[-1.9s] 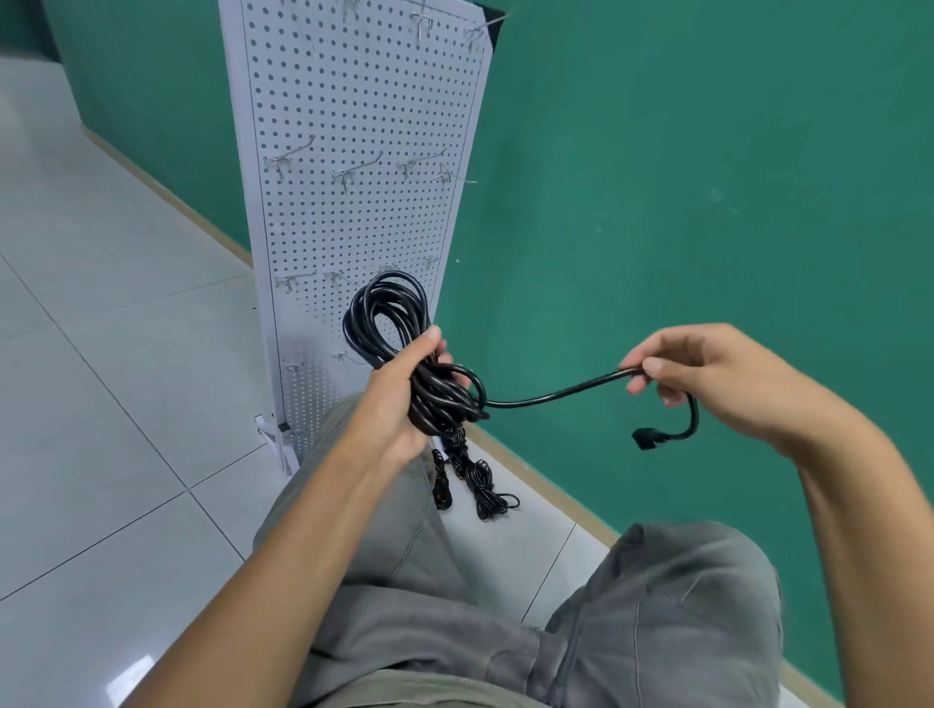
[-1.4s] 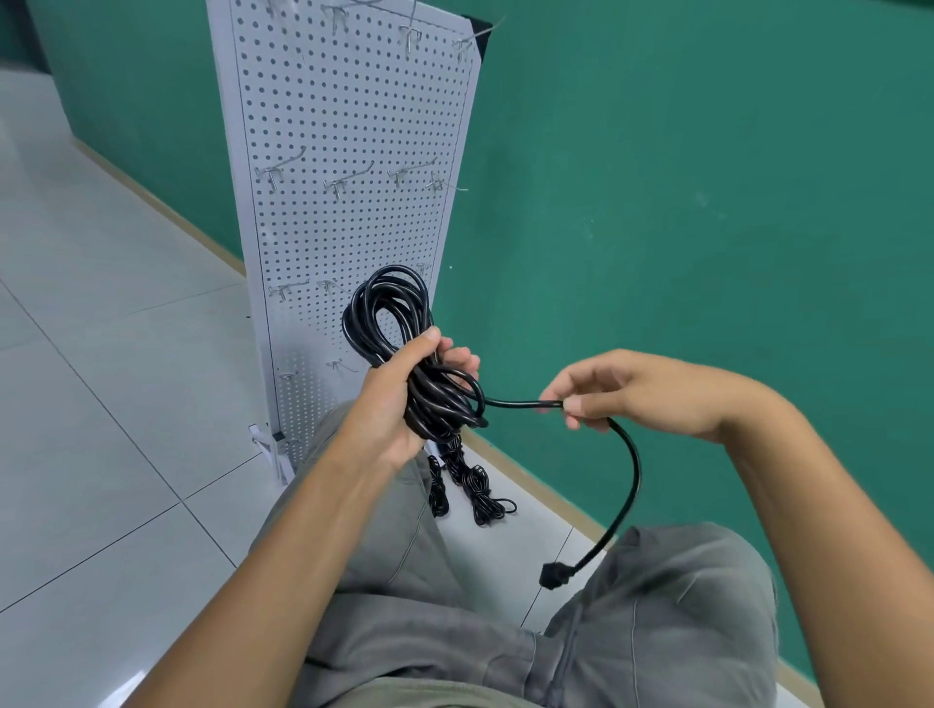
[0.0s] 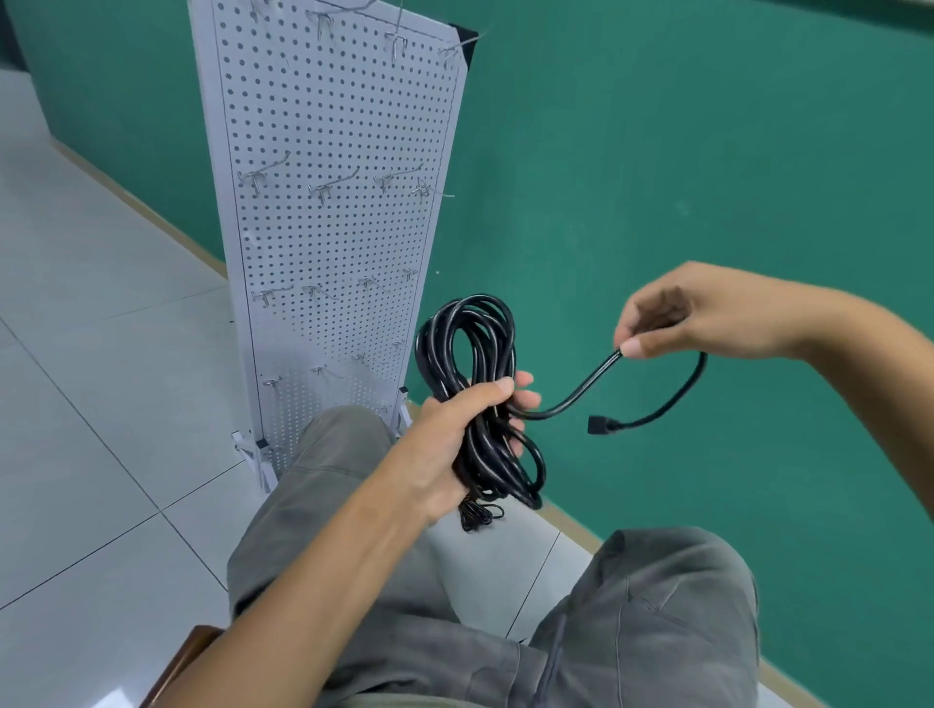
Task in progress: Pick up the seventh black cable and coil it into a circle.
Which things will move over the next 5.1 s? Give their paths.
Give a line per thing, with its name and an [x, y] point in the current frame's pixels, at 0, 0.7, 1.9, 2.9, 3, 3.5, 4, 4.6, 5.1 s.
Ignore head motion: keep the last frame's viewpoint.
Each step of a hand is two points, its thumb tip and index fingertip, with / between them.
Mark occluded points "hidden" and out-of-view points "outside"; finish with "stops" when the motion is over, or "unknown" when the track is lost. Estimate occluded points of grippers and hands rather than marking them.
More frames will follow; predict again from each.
coiled black cable: [479, 397] [557, 453] [530, 426] [571, 512] [570, 521] [518, 489] [480, 421] [535, 443] [545, 458]
left hand: [516, 389]/[535, 384] [556, 475]/[544, 438] [570, 431]/[568, 436] [599, 547]/[560, 554] [605, 559]/[556, 567] [571, 496]/[538, 511] [519, 407]/[511, 416] [551, 396]/[575, 450] [548, 418]/[551, 421]
right hand: [624, 354]/[624, 354] [547, 320]/[570, 354] [584, 420]/[601, 438] [560, 336]/[580, 446] [533, 333]/[564, 437] [448, 414]/[487, 423] [517, 385]/[525, 405] [562, 446]/[535, 417] [563, 446]/[558, 434]

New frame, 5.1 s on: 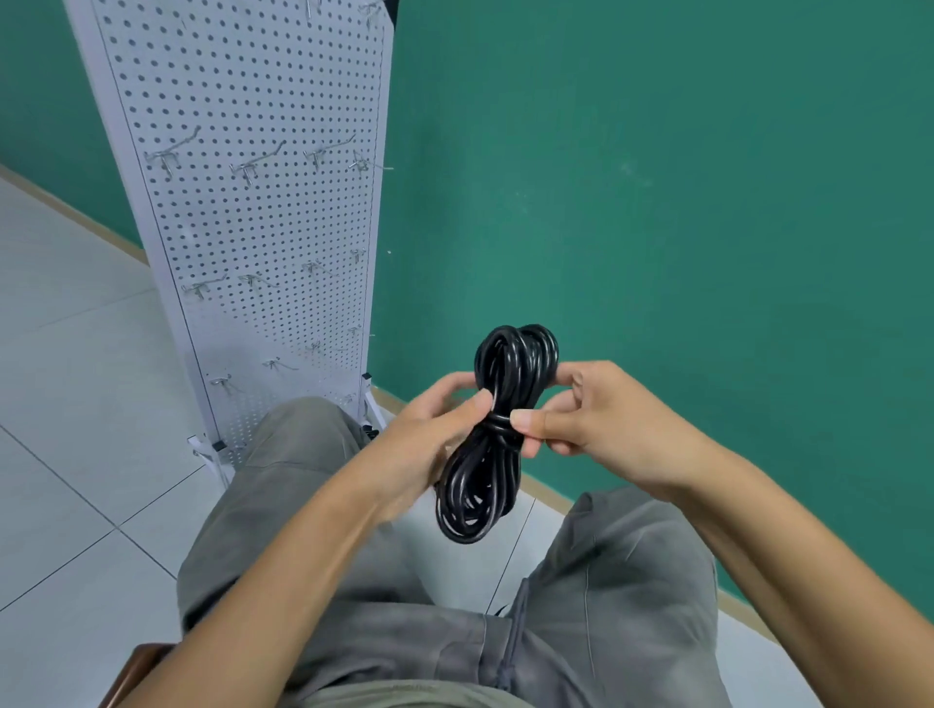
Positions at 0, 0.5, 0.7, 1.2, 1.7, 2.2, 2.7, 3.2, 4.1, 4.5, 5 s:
coiled black cable: [496, 429] [507, 444] [512, 440] [488, 413] [499, 422] [493, 458] [509, 441] [513, 441] [532, 447] [539, 453] [533, 471]
left hand: [495, 389]/[502, 392] [540, 399]/[554, 411] [540, 399]/[550, 409] [518, 376]/[530, 388] [510, 388]/[523, 390] [490, 422]/[509, 439] [514, 408]/[513, 403] [484, 365]/[518, 400] [526, 405]/[532, 397] [518, 396]/[524, 387] [513, 434]/[521, 405]
right hand: [512, 416]/[507, 404] [532, 429]/[538, 447] [521, 422]/[568, 410] [541, 399]/[580, 368] [560, 400]/[561, 392] [567, 415]/[565, 413] [582, 388]/[588, 358] [555, 410]/[558, 379] [565, 431]/[553, 449] [563, 416]/[570, 410] [569, 419]/[563, 417]

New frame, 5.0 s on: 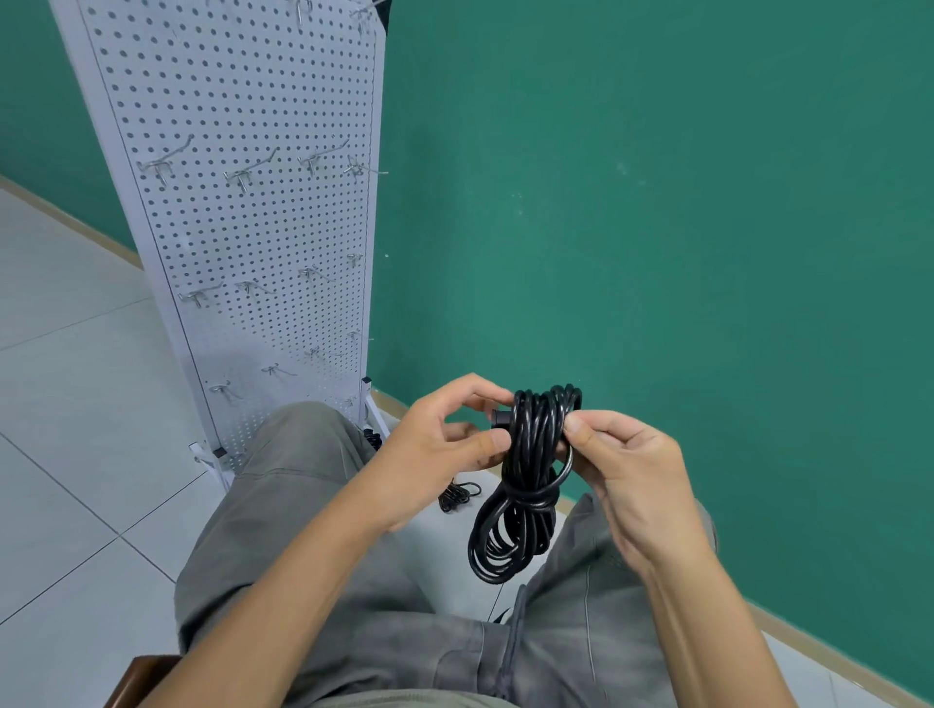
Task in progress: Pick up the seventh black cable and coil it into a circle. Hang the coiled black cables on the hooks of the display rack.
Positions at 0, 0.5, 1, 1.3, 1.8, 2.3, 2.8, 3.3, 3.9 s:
coiled black cable: [528, 476] [484, 451] [498, 395] [507, 393] [512, 410] [510, 432] [506, 417] [487, 368] [449, 266]
coiled black cable: [457, 496] [457, 496] [457, 496] [457, 496] [448, 479] [442, 506] [438, 493] [420, 404] [323, 266]
left hand: [508, 439]/[516, 409] [455, 390]/[481, 391] [458, 347]/[484, 337] [457, 351]/[463, 360] [443, 451]/[433, 462] [445, 478]/[434, 491] [440, 466]/[434, 472] [422, 366]/[409, 376] [312, 195]/[301, 212]
right hand: [564, 423]/[557, 421] [476, 451]/[509, 410] [469, 390]/[504, 344] [485, 388]/[500, 362] [496, 409]/[504, 388] [495, 430]/[501, 411] [488, 415]/[498, 398] [465, 371]/[482, 342] [421, 262]/[439, 230]

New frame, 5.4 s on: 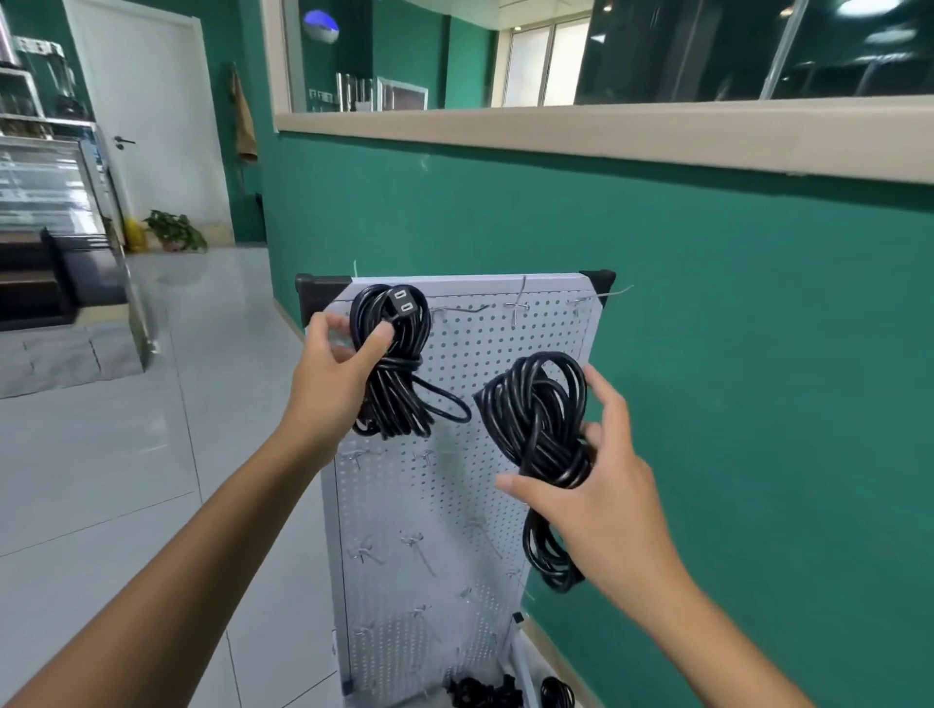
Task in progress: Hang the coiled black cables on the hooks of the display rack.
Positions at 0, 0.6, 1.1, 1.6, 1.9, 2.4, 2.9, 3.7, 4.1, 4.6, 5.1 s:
coiled black cable: [543, 455] [502, 328] [470, 344] [469, 352] [473, 354] stops
coiled black cable: [556, 693] [556, 693] [556, 693] [556, 693] [556, 693] [556, 693] [556, 693] outside outside outside outside
left hand: [386, 320]/[362, 328] [385, 337]/[353, 338] [368, 345]/[333, 341] [408, 392]/[382, 389] [426, 401]/[411, 406] [506, 490]/[496, 498] [542, 646]/[539, 642] outside outside outside outside
right hand: [493, 482]/[580, 363] [457, 357]/[552, 259] [427, 355]/[506, 284] [440, 360]/[521, 292] [452, 358]/[525, 296] [572, 464]/[578, 446] [608, 661]/[608, 643] outside outside outside outside

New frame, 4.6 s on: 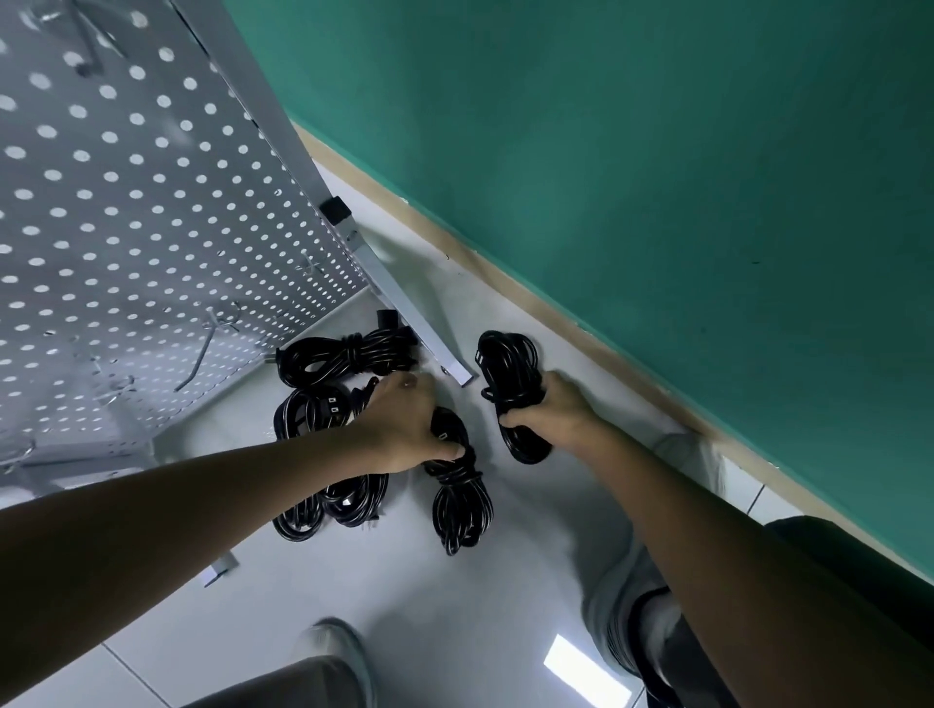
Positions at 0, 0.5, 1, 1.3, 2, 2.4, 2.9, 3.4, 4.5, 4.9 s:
coiled black cable: [457, 480] [429, 435] [284, 353] hidden hidden hidden hidden hidden hidden hidden
coiled black cable: [514, 396] [544, 395] [755, 326] hidden hidden hidden hidden hidden hidden hidden
left hand: [466, 453]/[430, 410] [412, 418]/[396, 403] [128, 379]/[219, 386] unknown
right hand: [492, 421]/[516, 401] [520, 400]/[530, 377] [699, 310]/[667, 268] unknown

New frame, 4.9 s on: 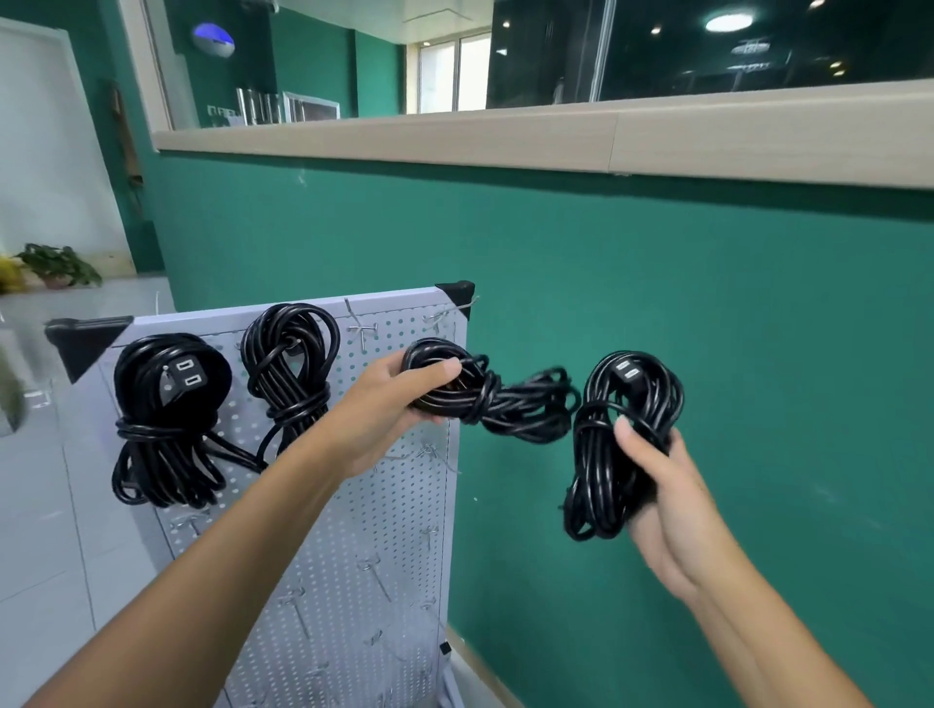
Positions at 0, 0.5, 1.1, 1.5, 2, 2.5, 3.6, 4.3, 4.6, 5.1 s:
coiled black cable: [486, 394] [487, 386] [476, 354] [484, 329] [471, 337] [453, 363] stops
coiled black cable: [619, 444] [583, 473] [579, 472] [597, 481] [584, 481] [571, 471] [401, 617] outside outside [262, 668]
left hand: [457, 368]/[465, 370] [485, 319]/[460, 341] [497, 355]/[473, 318] [499, 330]/[459, 263] [484, 328]/[440, 278] [465, 365]/[423, 312] [316, 630]/[331, 603] [151, 702]/[158, 666] [155, 690]/[162, 659] [230, 620]/[228, 596]
right hand: [612, 429]/[610, 407] [592, 455]/[552, 448] [571, 457]/[571, 427] [587, 469]/[591, 439] [571, 469]/[577, 439] [549, 456]/[560, 427] [437, 594]/[409, 592] outside outside outside

